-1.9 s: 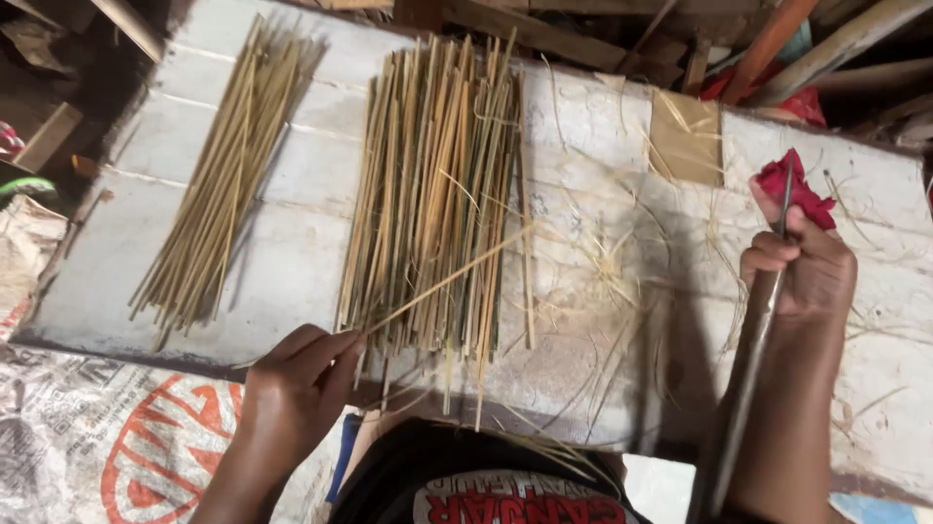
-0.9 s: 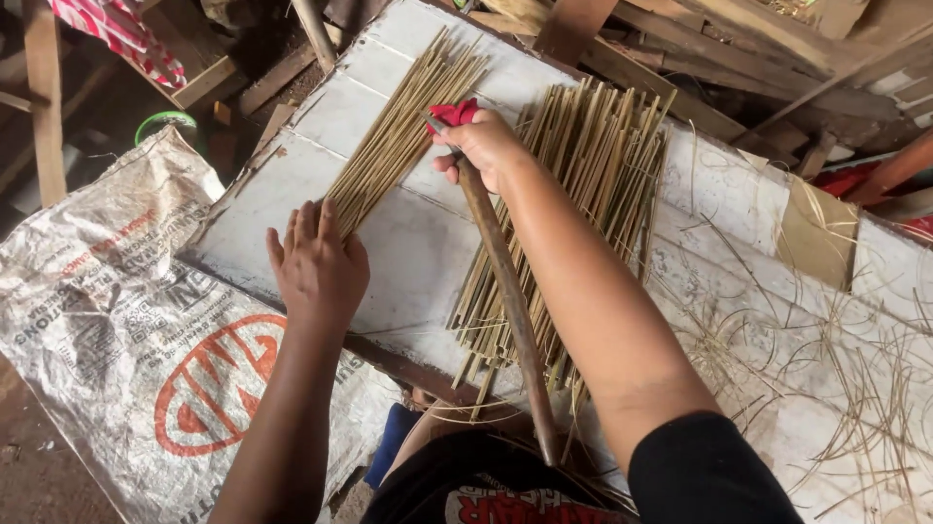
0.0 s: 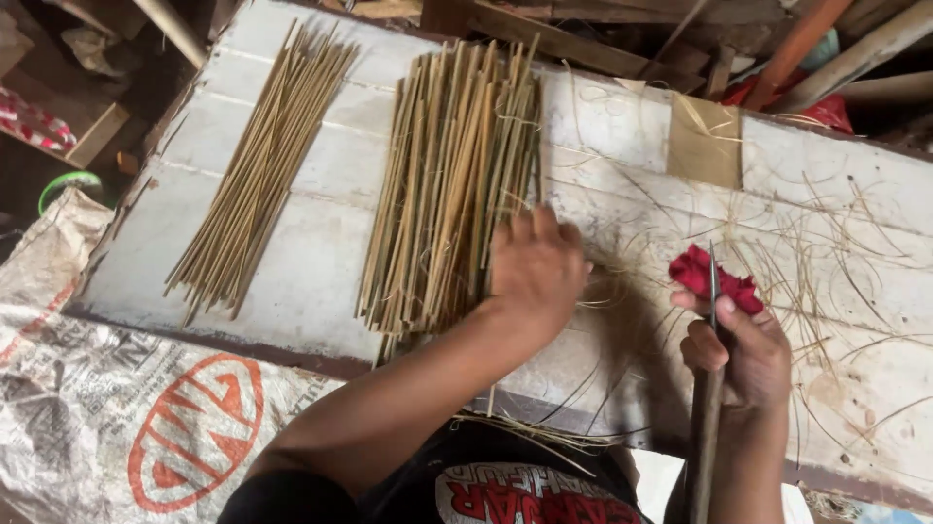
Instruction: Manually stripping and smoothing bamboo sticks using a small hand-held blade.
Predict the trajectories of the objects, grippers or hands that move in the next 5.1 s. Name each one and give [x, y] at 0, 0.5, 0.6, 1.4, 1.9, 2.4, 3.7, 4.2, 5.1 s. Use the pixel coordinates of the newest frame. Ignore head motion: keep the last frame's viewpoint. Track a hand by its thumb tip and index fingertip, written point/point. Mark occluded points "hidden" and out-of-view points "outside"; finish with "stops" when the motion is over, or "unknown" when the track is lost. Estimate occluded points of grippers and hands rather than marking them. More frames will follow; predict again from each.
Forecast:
long-handled knife: [707, 393] [729, 390] [730, 386] [688, 411] [806, 384] [759, 401] [770, 386] [735, 409] [599, 413]
red cloth: [713, 278] [732, 270] [744, 268] [673, 289] [839, 237] [740, 259] [762, 239] [709, 264] [565, 323]
thin bamboo stick: [535, 226] [593, 261] [615, 306] [654, 294] [632, 303] [647, 305] [639, 311] [622, 318] [629, 293]
left hand: [570, 272]/[544, 232] [575, 291]/[586, 277] [581, 323]/[601, 308] [585, 343]/[588, 331] [511, 370]/[517, 372] [528, 369]/[538, 366] [521, 382]/[536, 379] [507, 381]/[521, 380] [528, 357]/[542, 348]
right hand: [720, 304]/[692, 279] [751, 300]/[714, 263] [756, 293]/[721, 254] [666, 327]/[651, 290] [809, 246]/[791, 222] [733, 279]/[706, 258] [757, 261]/[729, 223] [716, 296]/[702, 270] [591, 342]/[564, 297]

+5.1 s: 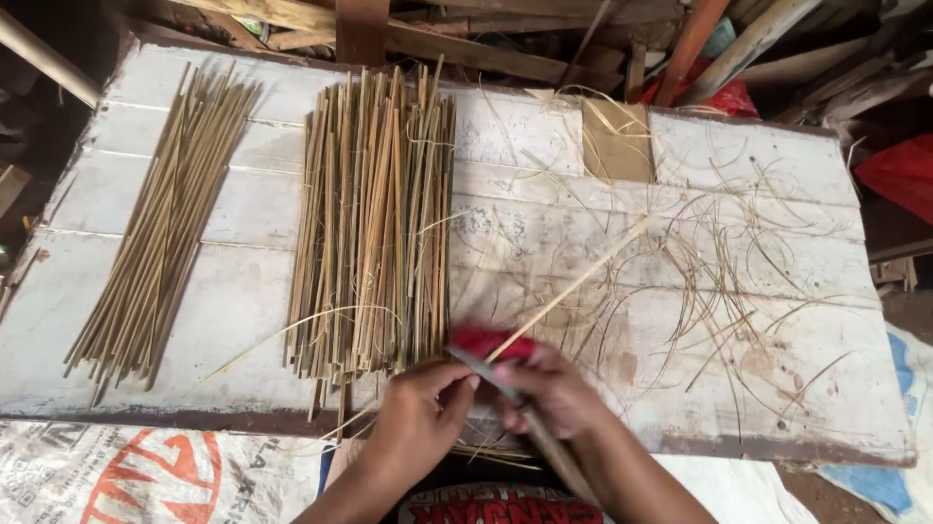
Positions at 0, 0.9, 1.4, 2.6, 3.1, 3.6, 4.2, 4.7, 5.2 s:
long-handled knife: [535, 429] [695, 368] [648, 386] [545, 427] [538, 417] [539, 416] [575, 410] [563, 413] [574, 421]
red cloth: [493, 344] [691, 228] [629, 252] [496, 327] [493, 326] [494, 324] [535, 304] [521, 306] [526, 315]
thin bamboo stick: [551, 304] [545, 308] [527, 324] [548, 307] [544, 311] [549, 310] [503, 334] [496, 333] [460, 374]
left hand: [463, 382]/[477, 371] [440, 391]/[457, 382] [445, 385]/[456, 374] [461, 371]/[469, 360] [466, 359]/[469, 356] [466, 353]/[471, 352] [456, 360]/[452, 355] [450, 357]/[450, 350] [467, 378]/[480, 361]
right hand: [517, 360]/[491, 316] [661, 262]/[640, 235] [609, 287]/[595, 239] [522, 355]/[519, 311] [517, 350]/[495, 307] [508, 354]/[490, 330] [537, 332]/[517, 295] [521, 340]/[507, 310] [523, 348]/[513, 324]

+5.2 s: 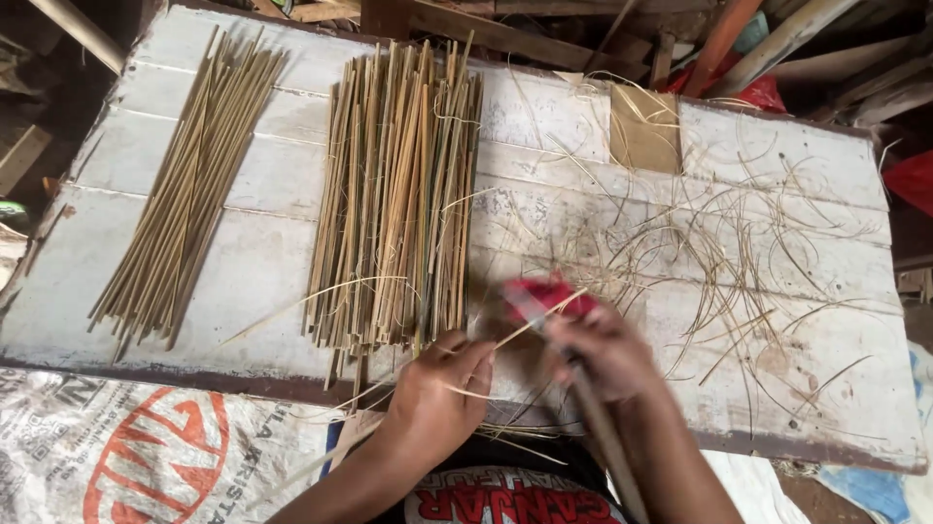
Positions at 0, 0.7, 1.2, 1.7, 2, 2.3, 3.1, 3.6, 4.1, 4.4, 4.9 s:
long-handled knife: [589, 408] [600, 414] [631, 396] [570, 416] [695, 398] [688, 409] [717, 412] [659, 384] [588, 418] [675, 371] [749, 357]
red cloth: [547, 300] [566, 304] [612, 285] [537, 328] [705, 287] [708, 305] [747, 309] [661, 282] [549, 322] [670, 244] [775, 208]
thin bamboo stick: [478, 354] [472, 368] [463, 371] [464, 374] [544, 333] [601, 233] [464, 33] [544, 308] [539, 335] [541, 333] [534, 336]
left hand: [485, 358]/[499, 343] [491, 367]/[498, 365] [490, 365]/[490, 366] [493, 364]/[502, 352] [548, 340]/[556, 356] [625, 205]/[648, 202] [488, 55]/[498, 58] [471, 332]/[495, 326] [511, 357]/[521, 348] [503, 366]/[515, 353] [496, 372]/[507, 363]
right hand: [543, 333]/[532, 309] [560, 330]/[541, 292] [600, 319]/[587, 289] [548, 354]/[533, 340] [699, 315]/[687, 291] [707, 343]/[695, 330] [744, 349]/[733, 333] [659, 313]/[633, 300] [557, 351]/[562, 351] [665, 271]/[665, 285] [738, 254]/[746, 231]

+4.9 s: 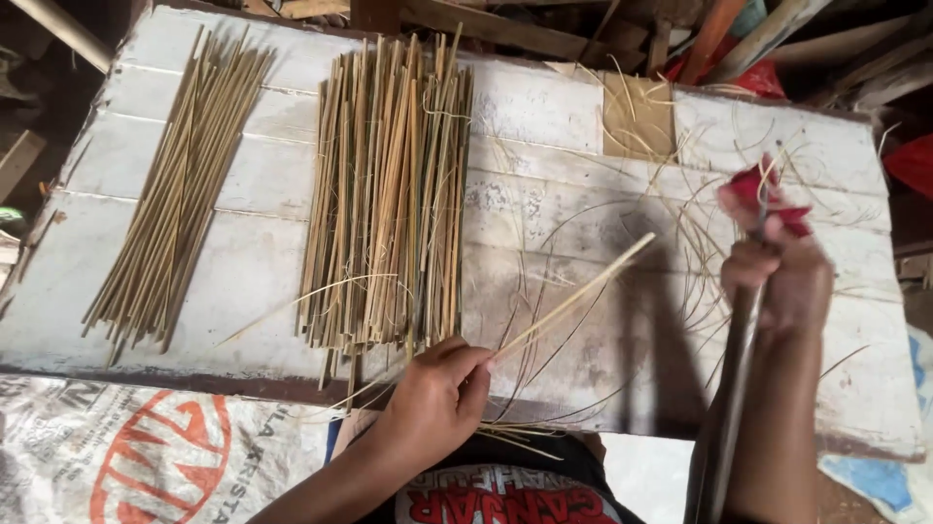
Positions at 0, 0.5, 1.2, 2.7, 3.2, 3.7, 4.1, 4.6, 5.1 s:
long-handled knife: [741, 349] [698, 361] [676, 373] [700, 366] [703, 353] [723, 350] [649, 391] [645, 386] [553, 428]
red cloth: [762, 199] [695, 220] [663, 254] [682, 223] [695, 210] [729, 199] [612, 275] [618, 279] [509, 337]
thin bamboo stick: [525, 335] [527, 337] [547, 317] [559, 314] [562, 309] [541, 316] [529, 338] [535, 330] [482, 376]
left hand: [488, 372]/[499, 362] [490, 371]/[502, 364] [486, 380]/[475, 317] [460, 384]/[470, 380] [462, 386]/[477, 368] [453, 403]/[474, 373] [445, 407]/[468, 377] [433, 389]/[461, 366] [480, 375]/[484, 392]
right hand: [728, 247]/[734, 223] [669, 257]/[653, 211] [651, 284]/[637, 236] [677, 250]/[657, 233] [674, 240]/[658, 228] [699, 251]/[690, 215] [609, 301]/[585, 276] [611, 305]/[591, 279] [529, 350]/[519, 303]

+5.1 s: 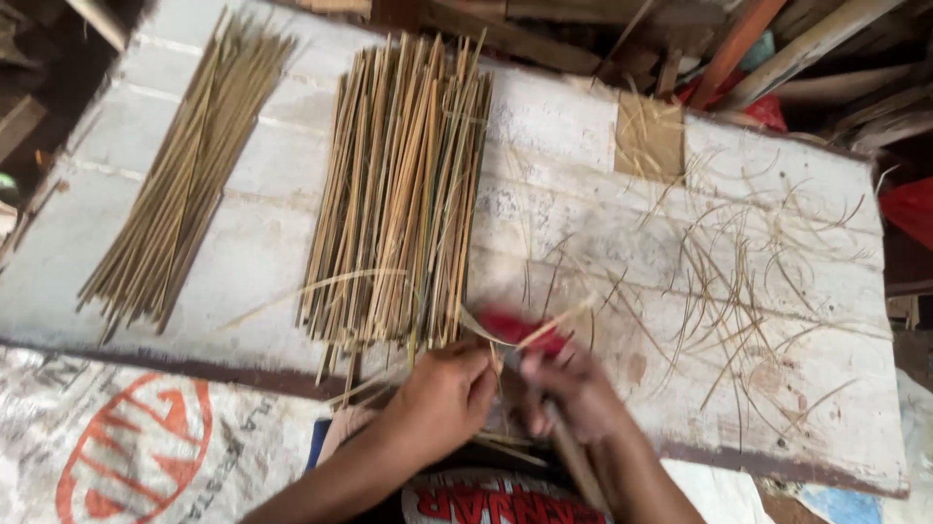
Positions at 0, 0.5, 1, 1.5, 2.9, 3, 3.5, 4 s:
long-handled knife: [557, 422] [613, 398] [677, 376] [684, 380] [639, 362] [580, 400] [585, 393] [644, 362]
red cloth: [519, 329] [589, 285] [682, 267] [673, 255] [627, 248] [546, 282] [547, 280] [636, 252]
thin bamboo stick: [488, 365] [495, 348] [564, 321] [572, 306] [530, 293] [488, 321] [462, 348] [429, 352]
left hand: [487, 365]/[489, 382] [488, 357]/[487, 364] [445, 378]/[449, 393] [452, 371]/[461, 374] [419, 342]/[423, 344] [458, 338]/[461, 320] [469, 356]/[479, 357] [442, 349]/[445, 348]
right hand: [540, 343]/[531, 296] [588, 313]/[568, 278] [671, 297]/[658, 260] [679, 281]/[673, 283] [613, 279]/[601, 265] [553, 304]/[544, 267] [552, 317]/[532, 285] [627, 276]/[623, 253]

